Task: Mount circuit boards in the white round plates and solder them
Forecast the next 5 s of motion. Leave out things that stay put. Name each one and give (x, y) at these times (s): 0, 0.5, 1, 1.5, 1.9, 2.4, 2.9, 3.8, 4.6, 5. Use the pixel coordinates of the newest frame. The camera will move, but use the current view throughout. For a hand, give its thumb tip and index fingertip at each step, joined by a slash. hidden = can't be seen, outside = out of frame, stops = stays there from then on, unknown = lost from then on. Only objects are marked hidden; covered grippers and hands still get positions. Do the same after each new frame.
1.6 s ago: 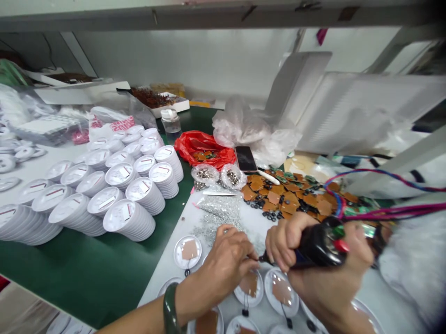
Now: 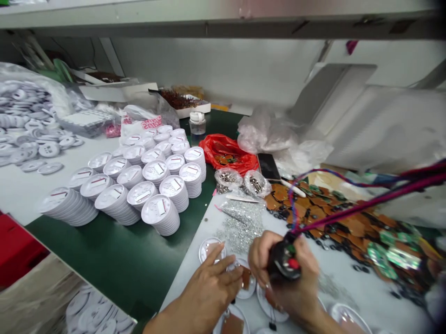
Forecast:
black corded electric screwdriver: (283, 263) (288, 242) (316, 249) (323, 251) (331, 253) (306, 264) (283, 272) (328, 251) (313, 248) (323, 243)
left hand: (241, 288)/(246, 287) (242, 285)/(248, 287) (254, 257)/(254, 264) (254, 263)/(256, 269) (254, 266)/(257, 275) (238, 274)/(256, 285) (241, 287)/(252, 291) (257, 269)/(256, 264) (256, 264)/(259, 265) (257, 260)/(255, 261)
right hand: (301, 237)/(265, 267) (309, 221)/(270, 245) (354, 224)/(297, 253) (368, 222)/(310, 255) (383, 216)/(324, 253) (335, 234)/(288, 272) (295, 246)/(260, 283) (363, 225)/(310, 251) (341, 223)/(295, 250) (361, 217)/(307, 243)

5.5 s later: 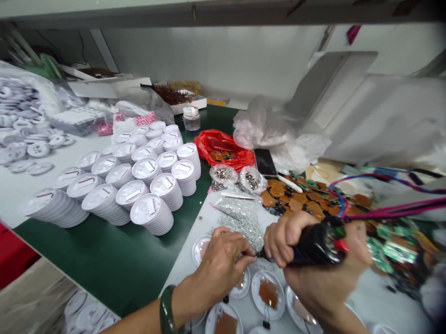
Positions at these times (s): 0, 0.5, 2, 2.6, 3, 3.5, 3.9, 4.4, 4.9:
black corded electric screwdriver: (314, 244) (291, 253) (289, 255) (301, 253) (305, 256) (261, 247) (245, 237) (233, 226) (222, 217)
left hand: (254, 259)/(254, 260) (238, 274)/(246, 273) (237, 286)/(245, 287) (256, 270)/(252, 270) (248, 275)/(242, 273) (225, 264)/(228, 268) (211, 255)/(211, 259) (208, 250)/(214, 256) (210, 249)/(213, 261)
right hand: (357, 214)/(297, 246) (321, 221)/(271, 257) (306, 228)/(266, 257) (338, 225)/(285, 259) (355, 219)/(286, 261) (301, 210)/(245, 255) (293, 193)/(230, 242) (271, 182)/(219, 233) (253, 177)/(209, 227)

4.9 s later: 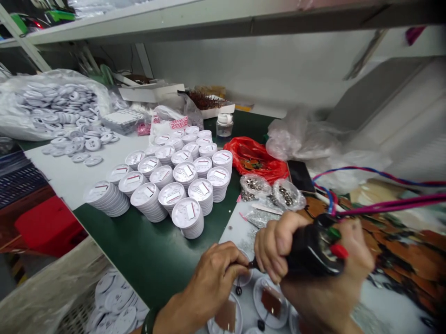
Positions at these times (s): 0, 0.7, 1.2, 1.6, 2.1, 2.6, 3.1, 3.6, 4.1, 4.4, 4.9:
black corded electric screwdriver: (309, 250) (281, 239) (272, 240) (270, 242) (278, 238) (283, 239) (310, 255) (277, 252) (280, 247) (272, 250) (281, 249)
left hand: (246, 265)/(250, 279) (235, 277)/(252, 274) (232, 281)/(251, 273) (233, 282)/(252, 276) (235, 282)/(253, 275) (234, 270)/(249, 270) (241, 258)/(242, 266) (227, 252)/(232, 256) (233, 260)/(239, 258) stops
right hand: (356, 212)/(286, 256) (305, 215)/(263, 243) (282, 219)/(255, 247) (281, 219)/(254, 246) (298, 215)/(261, 240) (306, 217)/(264, 242) (356, 229)/(292, 260) (302, 228)/(258, 256) (305, 225)/(260, 250) (295, 226)/(255, 254) (304, 225)/(260, 253)

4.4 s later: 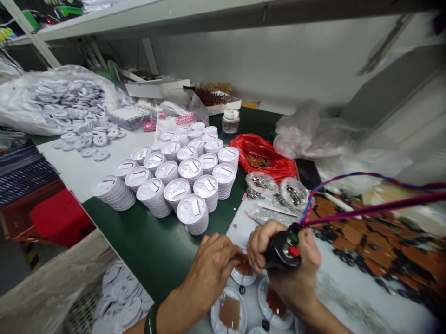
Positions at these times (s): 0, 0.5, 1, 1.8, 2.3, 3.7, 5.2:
black corded electric screwdriver: (282, 250) (293, 250) (296, 254) (323, 251) (302, 246) (316, 251) (285, 248)
left hand: (237, 259)/(243, 261) (239, 259)/(245, 259) (247, 264)/(250, 268) (254, 275)/(253, 281) (247, 277)/(259, 272) (256, 271)/(254, 277) (244, 272)/(252, 274)
right hand: (307, 226)/(263, 253) (319, 226)/(269, 253) (327, 227)/(275, 256) (364, 214)/(310, 255) (333, 218)/(280, 251) (347, 218)/(295, 255) (300, 224)/(265, 255)

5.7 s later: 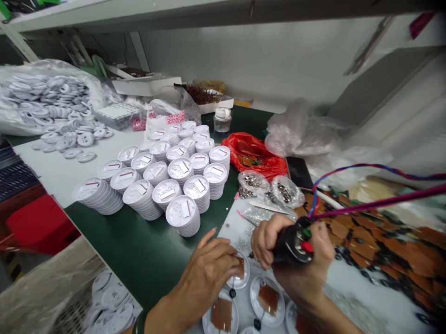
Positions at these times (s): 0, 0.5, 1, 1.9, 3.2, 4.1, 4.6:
black corded electric screwdriver: (293, 245) (313, 261) (319, 251) (280, 264) (275, 260) (328, 250) (299, 252)
left hand: (238, 266)/(245, 265) (248, 269)/(244, 273) (247, 274)/(247, 282) (236, 278)/(247, 282) (238, 285)/(246, 280) (253, 281)/(262, 271) (236, 260)/(255, 255)
right hand: (318, 219)/(270, 250) (356, 230)/(292, 265) (345, 214)/(304, 259) (299, 236)/(257, 270) (288, 232)/(253, 265) (367, 220)/(309, 250) (315, 226)/(277, 253)

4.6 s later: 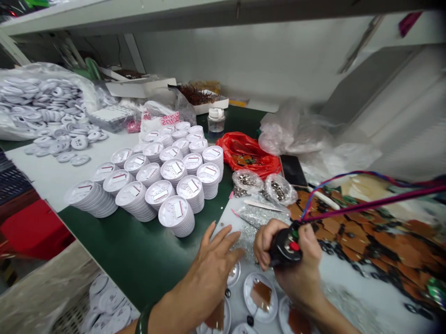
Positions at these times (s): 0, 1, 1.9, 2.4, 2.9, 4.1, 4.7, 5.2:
black corded electric screwdriver: (285, 248) (311, 242) (232, 241) (235, 237) (279, 239) (318, 268) (301, 290) (294, 297)
left hand: (230, 259)/(248, 253) (253, 260)/(252, 262) (226, 292)/(234, 283) (225, 291)/(233, 284) (220, 286)/(234, 283) (238, 263)/(240, 273) (238, 281)/(243, 295) (242, 292)/(230, 294)
right hand: (300, 222)/(265, 250) (351, 208)/(295, 245) (249, 216)/(219, 248) (245, 213)/(219, 245) (307, 214)/(261, 245) (379, 231)/(296, 276) (353, 246)/(282, 297) (341, 252)/(271, 307)

